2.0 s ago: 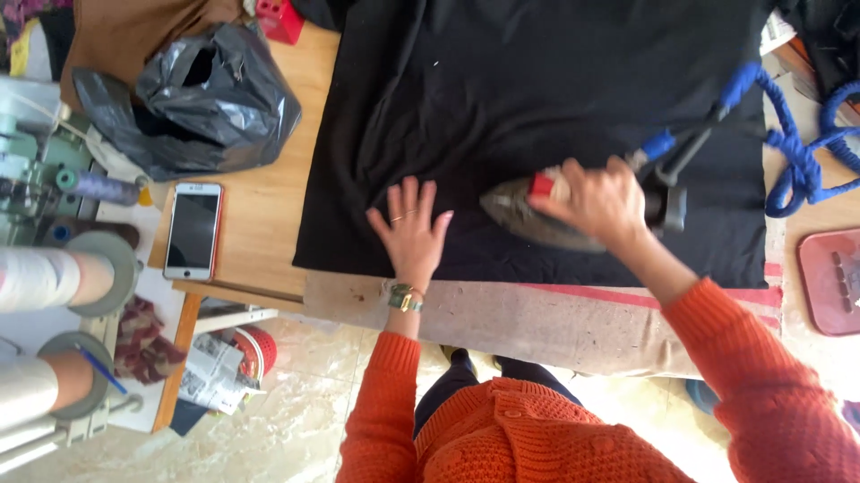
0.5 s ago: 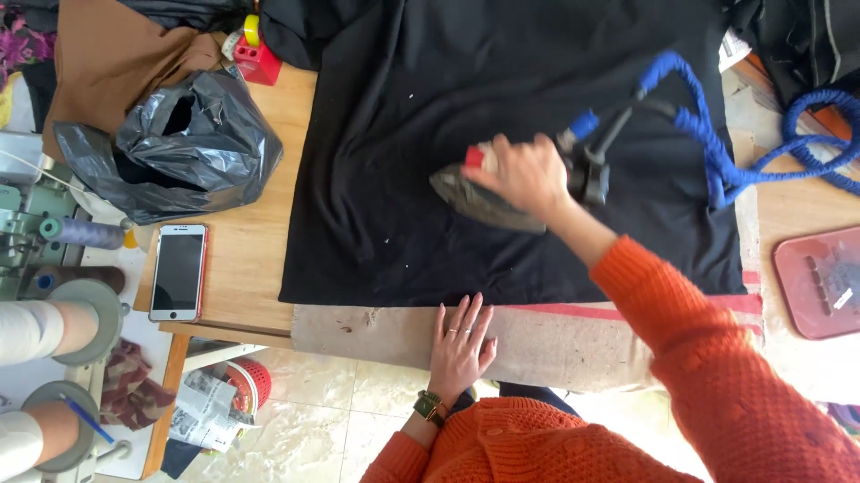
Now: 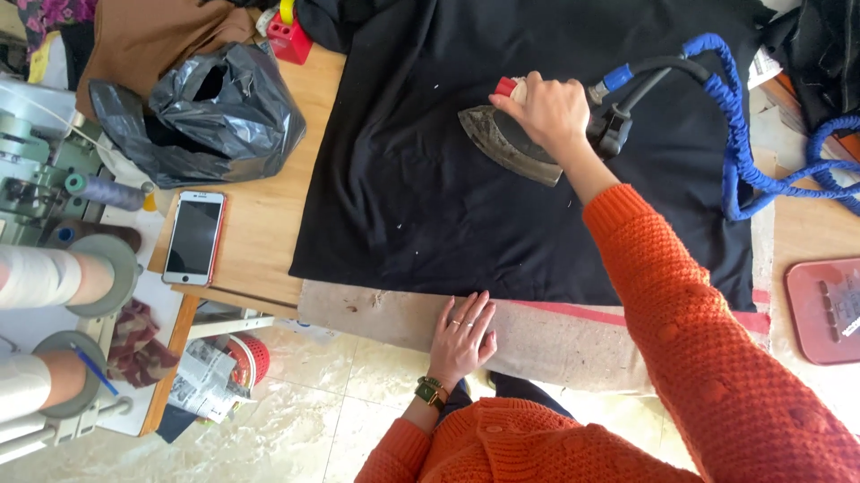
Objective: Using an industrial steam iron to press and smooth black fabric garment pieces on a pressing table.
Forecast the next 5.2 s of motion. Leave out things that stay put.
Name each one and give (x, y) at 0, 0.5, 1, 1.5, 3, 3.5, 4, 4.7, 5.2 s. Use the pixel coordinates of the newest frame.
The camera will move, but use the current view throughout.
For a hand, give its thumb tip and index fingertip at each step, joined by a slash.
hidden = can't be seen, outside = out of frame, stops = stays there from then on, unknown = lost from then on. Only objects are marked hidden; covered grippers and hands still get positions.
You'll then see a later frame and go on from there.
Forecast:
steam iron with red handle and blue hose: (535, 137) (545, 251) (563, 181) (569, 267) (591, 194) (806, 377) outside (709, 244) (723, 231)
left hand: (493, 333)/(496, 305) (491, 336)/(495, 312) (487, 334)/(491, 310) (487, 336)/(491, 313) (492, 331)/(490, 300) (561, 313)/(582, 290) (661, 335)/(676, 306) (623, 339)/(636, 320) (576, 294)/(579, 272)
right hand: (490, 101)/(534, 97) (502, 254)/(537, 232) (523, 165)/(564, 149) (523, 273)/(558, 252) (547, 183)/(584, 162) (792, 359)/(812, 324) outside (670, 234)/(716, 223) (684, 226)/(730, 212)

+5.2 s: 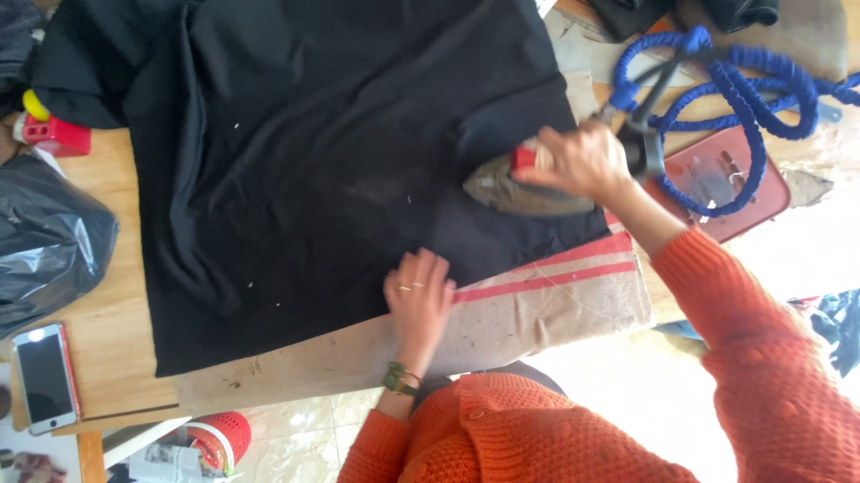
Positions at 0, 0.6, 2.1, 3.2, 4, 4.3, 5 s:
steam iron with red handle and blue hose: (554, 174) (547, 145) (540, 168) (575, 195) (648, 233) (822, 207) (735, 219)
left hand: (451, 282)/(445, 259) (389, 276)/(359, 248) (367, 279)/(328, 256) stops
right hand: (518, 182)/(555, 153) (510, 145)/(553, 111) (499, 160)/(541, 130) (542, 207)/(574, 180) (630, 229)/(642, 204) (817, 172)/(804, 173) (711, 194)/(736, 166)

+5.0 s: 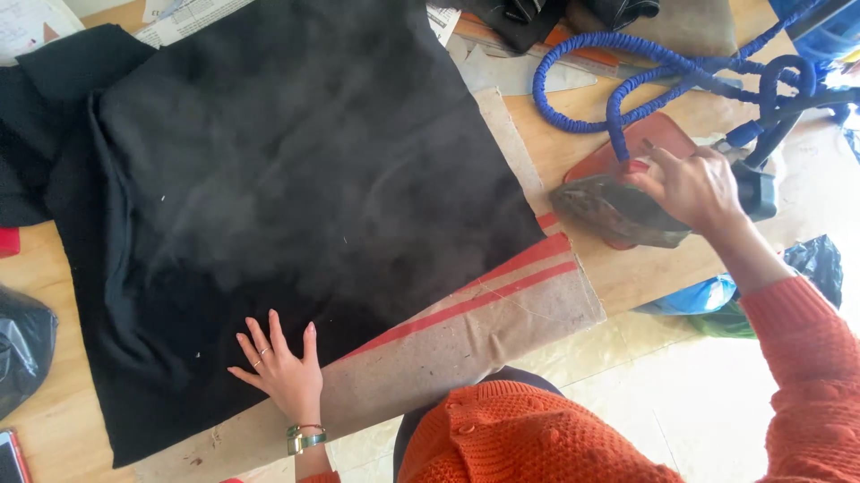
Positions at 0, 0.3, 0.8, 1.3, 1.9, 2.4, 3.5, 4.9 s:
steam iron with red handle and blue hose: (652, 204) (629, 208) (639, 190) (631, 196) stops
large black fabric garment piece: (289, 208) (289, 208) (289, 208) (321, 199) (342, 228) (462, 223) (323, 46) (301, 241)
left hand: (310, 328)/(273, 313) (312, 326)/(274, 312) (301, 331)/(275, 320) (154, 413)/(139, 427) (385, 469)/(410, 430) (292, 231)/(326, 228) outside (365, 365)/(337, 341)
right hand: (625, 184)/(644, 152) (609, 163)/(640, 166) (623, 141)/(620, 153) (414, 355)/(403, 343) (428, 357)/(405, 363) (695, 404)/(673, 393) (599, 172)/outside (555, 210)/(580, 183)

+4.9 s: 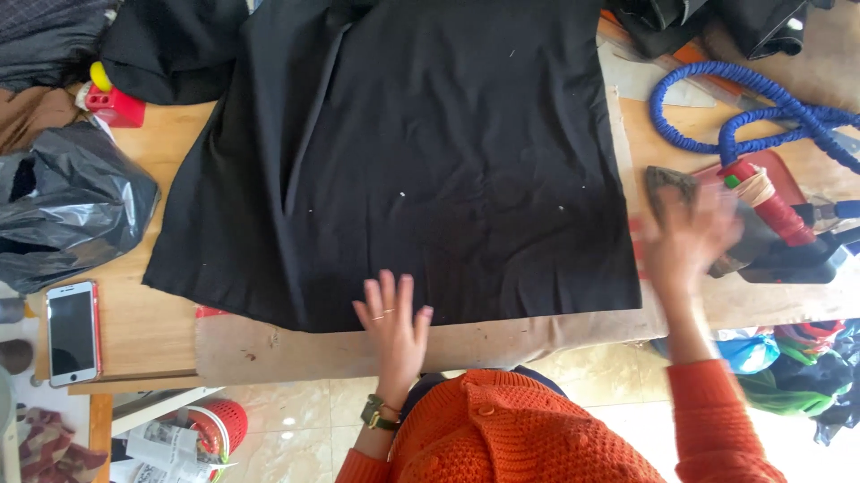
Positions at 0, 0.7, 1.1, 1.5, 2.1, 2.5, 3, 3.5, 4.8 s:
steam iron with red handle and blue hose: (746, 225) (653, 248) (530, 247) (528, 158) (521, 224) (521, 199) (529, 250) (523, 278) (485, 292)
left hand: (424, 311)/(407, 280) (484, 351)/(487, 319) (475, 357)/(475, 331) (470, 355)/(471, 330) (460, 334)/(457, 321) (463, 337)/(459, 331) (453, 347)/(453, 338) (439, 359)/(444, 349) (378, 247)/(376, 239)
right hand: (640, 217)/(674, 197) (627, 244)/(658, 214) (495, 247)/(526, 222) (486, 139)/(525, 126) (488, 219)/(523, 198) (485, 195)/(522, 171) (495, 251)/(529, 225) (487, 286)/(518, 261) (446, 297)/(480, 276)

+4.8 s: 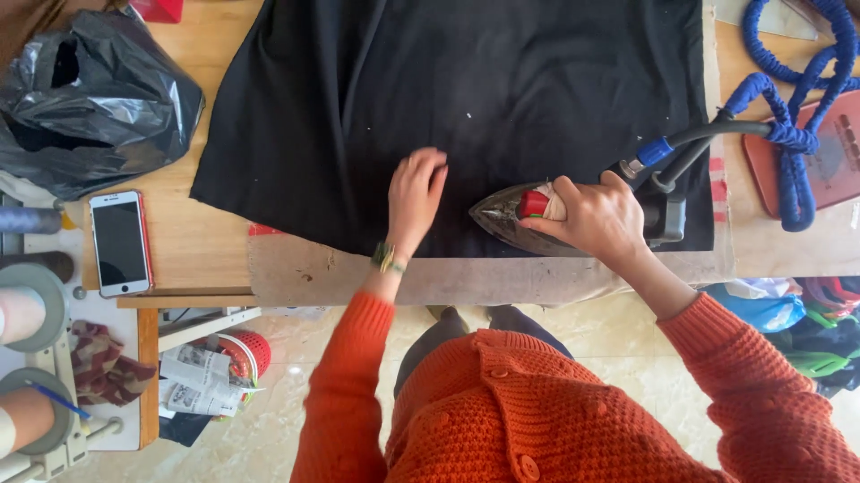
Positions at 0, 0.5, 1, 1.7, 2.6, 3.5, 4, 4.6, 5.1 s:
steam iron with red handle and blue hose: (567, 219) (563, 213) (555, 94) (547, 162) (511, 169) (463, 200) (458, 183) (477, 204) (492, 207)
left hand: (446, 169)/(445, 160) (446, 114)/(434, 116) (445, 267)/(438, 274) (416, 271)/(412, 271) (276, 225)/(267, 233) (277, 227)/(270, 235) (272, 229)/(269, 235) (282, 230)/(262, 232) (280, 229)/(251, 232)
right hand: (525, 222)/(564, 201) (518, 215)/(560, 193) (507, 58)/(559, 52) (496, 159)/(541, 135) (462, 164)/(506, 141) (413, 210)/(446, 177) (407, 184)/(442, 153) (428, 211)/(463, 179) (442, 220)/(477, 184)

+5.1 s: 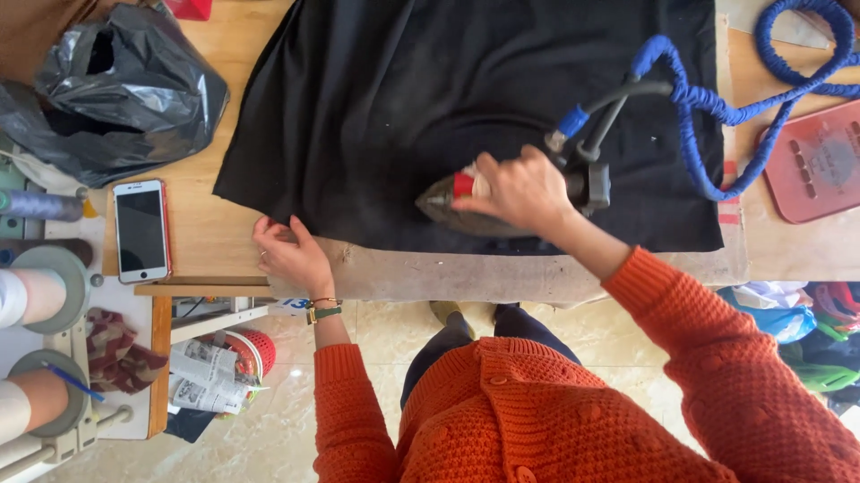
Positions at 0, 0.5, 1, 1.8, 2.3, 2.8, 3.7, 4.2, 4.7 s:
steam iron with red handle and blue hose: (505, 199) (658, 268) (790, 244) (650, 98) (653, 128) (659, 73) (687, 197) (682, 209) (679, 215)
left hand: (295, 219)/(267, 220) (339, 208)/(303, 196) (540, 269)/(543, 220) (556, 274)/(551, 253) (590, 275)/(590, 252) (598, 280)/(591, 262) (585, 300)/(583, 293) (559, 304)/(563, 294) (546, 299)/(551, 289)
right hand: (456, 210)/(491, 176) (624, 261)/(655, 229) (753, 205)/(809, 197) (611, 74)/(652, 61) (608, 114)/(652, 95) (615, 50)/(668, 29) (637, 216)/(674, 187) (633, 230)/(665, 199) (635, 230)/(669, 197)

